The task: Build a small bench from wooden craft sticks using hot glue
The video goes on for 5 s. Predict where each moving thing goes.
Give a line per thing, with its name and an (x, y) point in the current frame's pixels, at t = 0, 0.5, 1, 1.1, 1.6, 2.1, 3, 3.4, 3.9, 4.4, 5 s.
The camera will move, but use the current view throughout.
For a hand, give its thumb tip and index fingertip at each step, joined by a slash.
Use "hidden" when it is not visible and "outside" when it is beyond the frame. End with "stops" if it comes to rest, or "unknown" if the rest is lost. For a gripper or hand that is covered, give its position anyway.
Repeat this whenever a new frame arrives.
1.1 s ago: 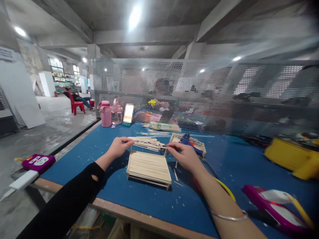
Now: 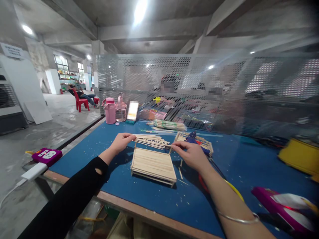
left hand: (136, 136)/(137, 139) (138, 138)/(138, 140) (139, 138)/(138, 140) (139, 138)/(138, 140) (139, 138)/(137, 141) (139, 138)/(136, 141) (138, 139)/(136, 141) (131, 136)/(133, 133) (139, 138)/(138, 139) (138, 139)/(138, 139) (136, 136)/(136, 132)

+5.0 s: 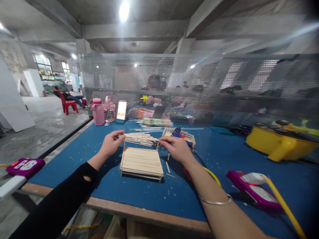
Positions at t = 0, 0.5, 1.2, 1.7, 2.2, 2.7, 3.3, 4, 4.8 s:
thin wooden stick: (142, 139) (135, 140) (129, 139) (126, 143) (126, 143) (125, 143) (127, 145) (144, 141) (128, 142)
blue-handled cutting pliers: hidden hidden (167, 148) (167, 148) (167, 148) (167, 148) (167, 138) (172, 119) (167, 131)
red and yellow scissors: (200, 173) (200, 173) (200, 173) (200, 173) (195, 171) (192, 170) (204, 172) stops
left hand: (124, 136)/(124, 132) (150, 146)/(149, 146) (145, 139)/(144, 142) (142, 142)/(141, 146) (141, 143)/(141, 146) (141, 142)/(141, 146) (142, 144)/(142, 148) (162, 140)/(160, 150) (145, 135)/(146, 140)
right hand: (161, 141)/(157, 141) (154, 143)/(149, 143) (171, 145)/(172, 148) (169, 149)/(169, 150) (186, 156)/(193, 159) (186, 157)/(190, 159) (173, 138)/(173, 140) (167, 132)/(158, 127) (169, 144)/(162, 128)

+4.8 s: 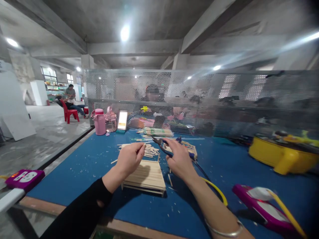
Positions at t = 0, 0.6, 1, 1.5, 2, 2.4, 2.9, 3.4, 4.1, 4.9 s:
thin wooden stick: (129, 153) (132, 154) (132, 155) (133, 155) (133, 155) (132, 155) (132, 155) (132, 156) (137, 154) (131, 140)
blue-handled cutting pliers: (163, 146) (157, 151) (158, 151) (166, 147) (192, 142) (156, 153) (155, 154) (156, 156) (169, 146) (166, 160)
left hand: (145, 147)/(146, 152) (146, 149)/(150, 151) (147, 149)/(150, 153) (147, 150)/(152, 151) (148, 151)/(152, 151) (146, 150)/(150, 152) (147, 151)/(149, 156) (147, 152)/(148, 157) (150, 150)/(154, 153) (143, 139)/(147, 135)
right hand: (169, 155)/(162, 139) (165, 160)/(155, 143) (164, 160)/(154, 141) (168, 155)/(162, 137) (182, 151)/(186, 137) (167, 164)/(153, 141) (167, 165)/(152, 141) (166, 166)/(151, 145) (171, 153)/(166, 136) (163, 161)/(168, 155)

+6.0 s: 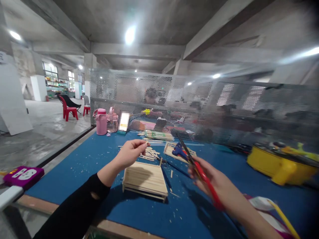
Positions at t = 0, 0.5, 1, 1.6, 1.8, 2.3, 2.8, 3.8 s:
thin wooden stick: (135, 145) (136, 148) (138, 150) (138, 150) (137, 150) (138, 151) (136, 150) (139, 150)
red and yellow scissors: (196, 167) (175, 164) (178, 167) (179, 169) (180, 171) (183, 169) (179, 166) (186, 167)
left hand: (149, 143)/(151, 146) (148, 149)/(152, 151) (149, 152)/(152, 156) (150, 154)/(152, 159) (149, 152)/(149, 159) (152, 153)/(153, 156) (146, 150)/(151, 152) (153, 152)/(156, 152)
right hand: (193, 177)/(185, 158) (152, 169)/(154, 155) (151, 169)/(153, 152) (151, 167)/(150, 156) (151, 166)/(151, 157) (153, 162)/(153, 157) (149, 165)/(155, 153) (151, 166)/(154, 154)

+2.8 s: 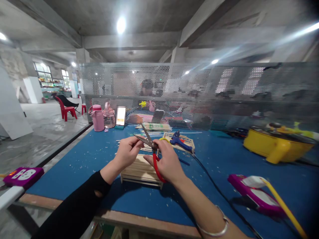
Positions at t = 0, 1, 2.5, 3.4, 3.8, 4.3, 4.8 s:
red and yellow scissors: (155, 149) (157, 149) (156, 150) (156, 151) (173, 146) (189, 160) (183, 158)
right hand: (146, 155)/(151, 143) (146, 156)/(149, 144) (145, 161)/(149, 143) (146, 159)/(149, 145) (163, 145)/(166, 138) (190, 163)/(183, 157) (182, 160)/(178, 155)

